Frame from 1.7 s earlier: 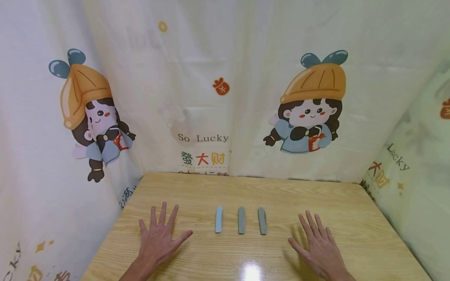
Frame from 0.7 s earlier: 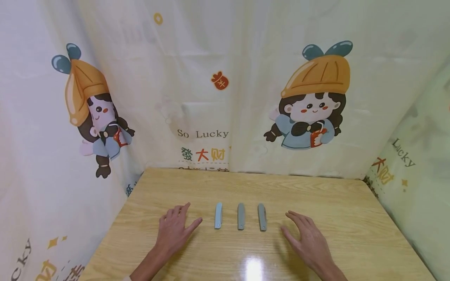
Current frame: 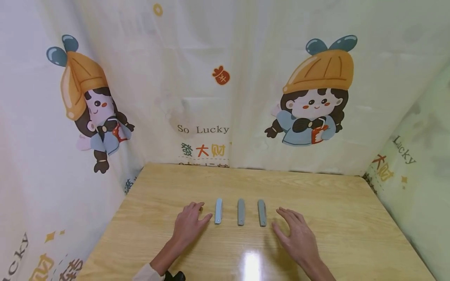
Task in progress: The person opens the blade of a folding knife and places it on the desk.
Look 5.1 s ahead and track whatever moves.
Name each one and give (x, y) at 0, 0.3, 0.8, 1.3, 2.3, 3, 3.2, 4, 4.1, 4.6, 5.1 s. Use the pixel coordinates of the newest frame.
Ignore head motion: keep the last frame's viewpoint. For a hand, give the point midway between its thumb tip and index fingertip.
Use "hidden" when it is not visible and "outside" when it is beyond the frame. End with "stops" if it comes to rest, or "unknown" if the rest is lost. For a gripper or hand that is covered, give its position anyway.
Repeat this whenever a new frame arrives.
light blue folding knife: (219, 212) (219, 212) (220, 208) (219, 208) (221, 211) (230, 217) (233, 220) (240, 231) (241, 232) stops
left hand: (207, 213) (215, 215) (218, 215) (218, 215) (222, 213) (230, 221) (233, 224) (241, 234) stops
right hand: (276, 219) (269, 221) (261, 228) (255, 233) (252, 233) (248, 233) (247, 232) (244, 233) (244, 234) (244, 237) (246, 238)

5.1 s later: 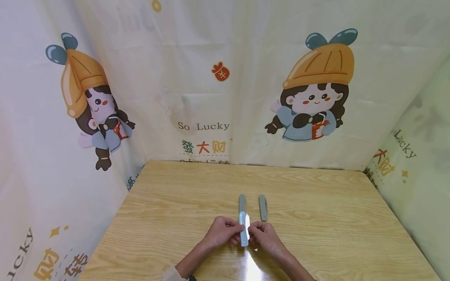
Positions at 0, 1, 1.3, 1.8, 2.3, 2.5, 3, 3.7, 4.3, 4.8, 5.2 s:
left hand: (244, 231) (245, 223) (245, 223) (245, 224) (245, 224) (244, 224) (243, 223) (247, 233) stops
right hand: (247, 233) (247, 223) (248, 223) (248, 223) (249, 224) stops

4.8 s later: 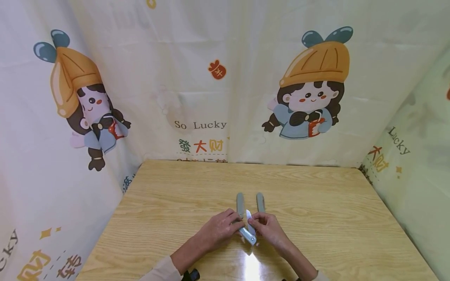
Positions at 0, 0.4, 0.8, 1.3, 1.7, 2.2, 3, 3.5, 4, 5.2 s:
light blue folding knife: (245, 233) (245, 233) (246, 231) (247, 231) (247, 231) (246, 230) (246, 227) (245, 225) (244, 221) (230, 202)
left hand: (244, 231) (243, 232) (243, 232) (242, 232) (242, 233) (241, 234) (240, 235) (239, 235) (237, 232) (228, 213)
right hand: (248, 223) (250, 222) (251, 219) (254, 219) (255, 219) (256, 217) (259, 214) (259, 215) (258, 215) (261, 207)

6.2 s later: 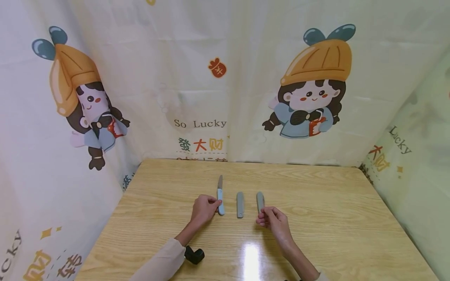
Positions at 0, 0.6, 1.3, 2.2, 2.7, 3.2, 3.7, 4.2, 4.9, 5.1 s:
gray folding knife: (240, 205) (240, 205) (240, 205) (240, 205) (240, 205) (240, 205) (239, 205) (242, 207) (245, 215) (246, 217)
left hand: (221, 205) (219, 205) (217, 201) (242, 206) (243, 206) (241, 206) (241, 205) (244, 208) (247, 217) (247, 219)
right hand: (264, 211) (262, 212) (259, 211) (251, 211) (252, 211) (252, 213) (250, 214) stops

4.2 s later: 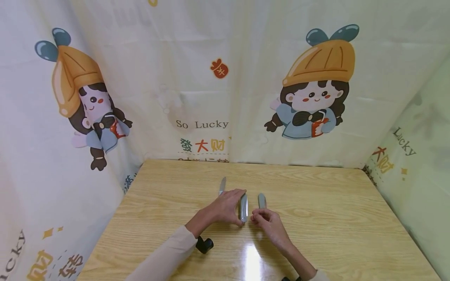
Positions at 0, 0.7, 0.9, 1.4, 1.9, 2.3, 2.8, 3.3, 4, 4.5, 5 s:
gray folding knife: (244, 208) (247, 216) (248, 219) (248, 219) (247, 222) (244, 222) (244, 223) (245, 224) (242, 224) (241, 223) (245, 227)
left hand: (245, 209) (249, 218) (249, 221) (248, 214) (247, 210) (246, 211) (246, 213) (245, 213) (241, 213) (239, 213) (243, 223)

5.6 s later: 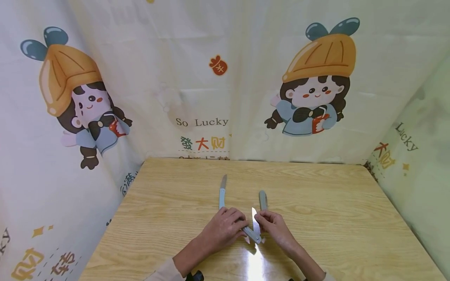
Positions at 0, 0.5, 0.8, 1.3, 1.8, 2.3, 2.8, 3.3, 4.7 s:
gray folding knife: (250, 233) (250, 233) (249, 233) (246, 232) (244, 234) (244, 237) (245, 231) (247, 228) (242, 197)
left hand: (248, 232) (246, 233) (245, 234) (242, 235) (240, 238) (240, 242) (240, 240) (240, 241) (242, 207)
right hand: (255, 219) (257, 219) (258, 219) (260, 219) (261, 220) (262, 221) (262, 219) (263, 217) (269, 212)

